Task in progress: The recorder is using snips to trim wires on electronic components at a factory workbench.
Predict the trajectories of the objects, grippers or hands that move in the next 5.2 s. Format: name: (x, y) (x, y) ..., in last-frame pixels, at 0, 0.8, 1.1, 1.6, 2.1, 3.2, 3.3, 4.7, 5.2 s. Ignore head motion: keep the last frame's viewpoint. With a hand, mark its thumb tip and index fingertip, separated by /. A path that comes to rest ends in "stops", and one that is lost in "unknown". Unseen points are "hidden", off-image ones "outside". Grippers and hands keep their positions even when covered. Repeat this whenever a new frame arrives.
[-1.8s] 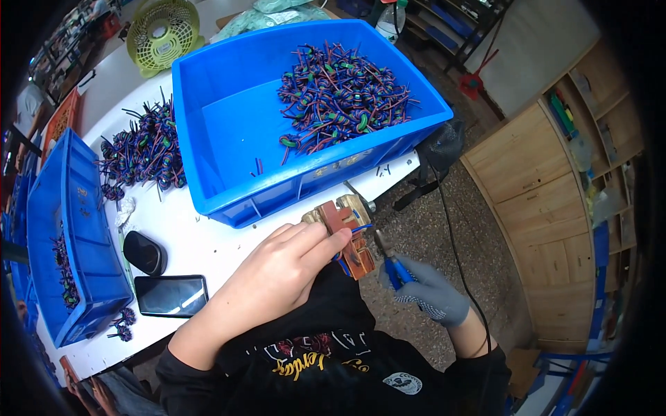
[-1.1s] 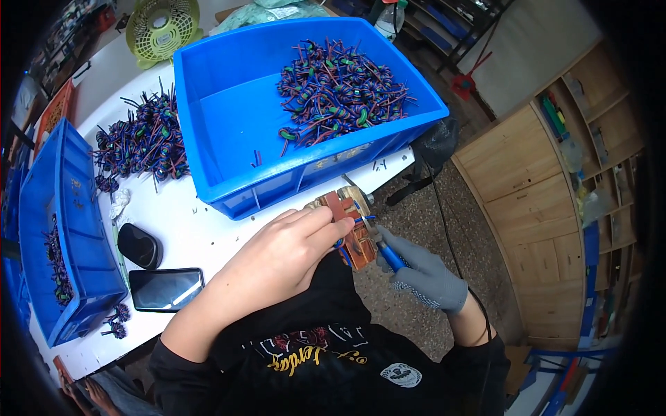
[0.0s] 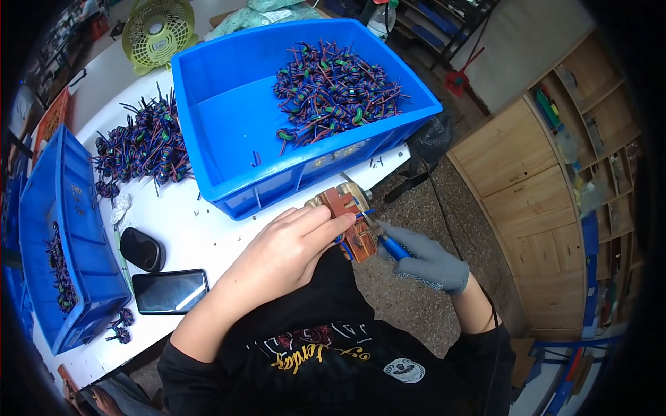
blue-handled snips: (385, 239) (379, 239) (381, 239) hidden hidden hidden hidden (396, 217) (391, 218)
wire-wound toroid coil: (338, 238) (338, 236) (340, 236) (158, 270) (50, 277) hidden hidden hidden hidden
left hand: (327, 243)/(346, 218) (326, 240)/(347, 217) (330, 240)/(350, 215) (329, 245)/(354, 219) (58, 286)/(44, 267) (111, 199)/(107, 189) (106, 199)/(100, 191) (331, 248)/(337, 224) (329, 256)/(356, 225)
right hand: (388, 260)/(376, 232) (376, 233)/(379, 262) (381, 229)/(369, 245) (375, 225)/(350, 218) (376, 260)/(367, 262) (346, 256)/(340, 258) (344, 253)/(338, 254) (364, 224)/(362, 218) (370, 234)/(365, 222)

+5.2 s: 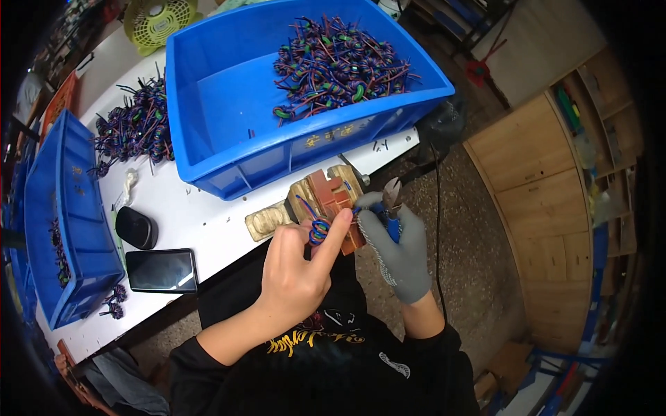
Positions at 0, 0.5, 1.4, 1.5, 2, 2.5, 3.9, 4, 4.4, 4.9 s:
blue-handled snips: (391, 210) (379, 262) (388, 257) (387, 252) (379, 248) (372, 248) (374, 237) (378, 237) (382, 244) (375, 231)
left hand: (321, 245)/(350, 215) (318, 244)/(351, 214) (326, 245)/(355, 217) (326, 244)/(356, 217) (322, 249)/(351, 219) (322, 232)/(332, 205) (313, 238)/(350, 213) stops
right hand: (367, 226)/(362, 212) (385, 290)/(369, 265) (397, 287)/(386, 286) (396, 279)/(386, 282) (381, 240)/(373, 268) (378, 233)/(371, 269) (377, 253)/(368, 258) (381, 262)/(368, 255) (394, 281)/(378, 239) (378, 235)/(382, 263)

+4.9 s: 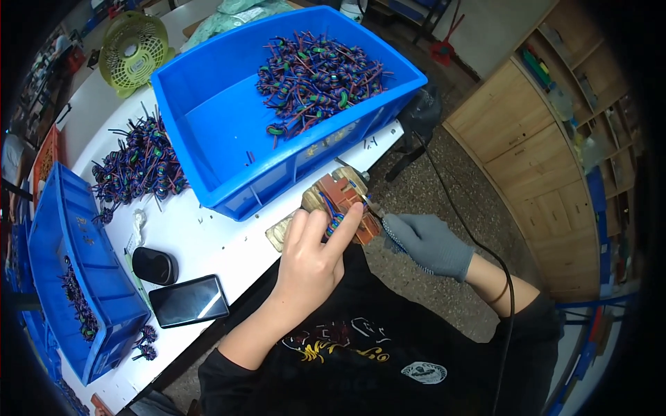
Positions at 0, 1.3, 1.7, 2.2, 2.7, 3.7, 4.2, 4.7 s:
blue-handled snips: (382, 219) (396, 192) (386, 182) (357, 184) (385, 194) (398, 223) (396, 223) (386, 216)
wire-wound toroid coil: (335, 225) (367, 280) (349, 248) (329, 222) (338, 222) stops
left hand: (335, 236)/(358, 205) (374, 274)/(398, 273) (350, 250)/(357, 232) (330, 229)/(333, 207) (331, 231)/(344, 206) stops
right hand: (386, 222)/(395, 248) (377, 245)/(361, 243) (360, 216)/(363, 225) (353, 198)/(360, 198) (382, 219)/(372, 200) (408, 249)/(395, 213) (408, 249)/(392, 216) (385, 239)/(380, 223)

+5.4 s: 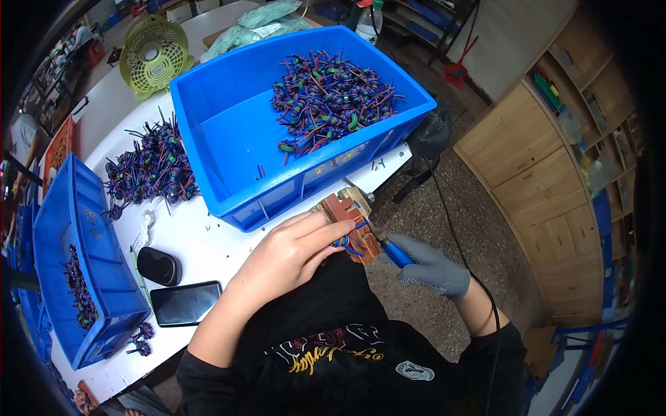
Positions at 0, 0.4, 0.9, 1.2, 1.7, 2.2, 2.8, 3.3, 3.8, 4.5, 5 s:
blue-handled snips: (387, 244) (384, 238) (384, 247) (386, 244) (383, 241) (409, 222) (418, 240) (410, 245) (418, 251) (409, 232) (403, 223)
wire-wound toroid coil: (340, 240) (340, 241) (341, 241) (340, 239) (340, 239) (351, 270) (371, 290) (361, 288) (364, 302) (355, 283) (278, 295)
left hand: (333, 248)/(351, 224) (332, 249)/(348, 226) (330, 249)/(348, 226) (330, 249)/(348, 226) (332, 248)/(349, 225) (340, 262)/(356, 247) (360, 276)/(375, 269) (350, 281)/(355, 273) (357, 294)/(364, 286) (346, 281)/(355, 269) (287, 293)/(278, 279)
right hand: (391, 271)/(382, 244) (382, 263)/(377, 241) (386, 261)/(373, 265) (392, 262)/(381, 239) (381, 245)/(383, 260) (391, 242)/(384, 239) (381, 273)/(373, 268) (376, 267)/(370, 261) (377, 285)/(372, 278) (378, 263)/(371, 257) (395, 231)/(386, 223)

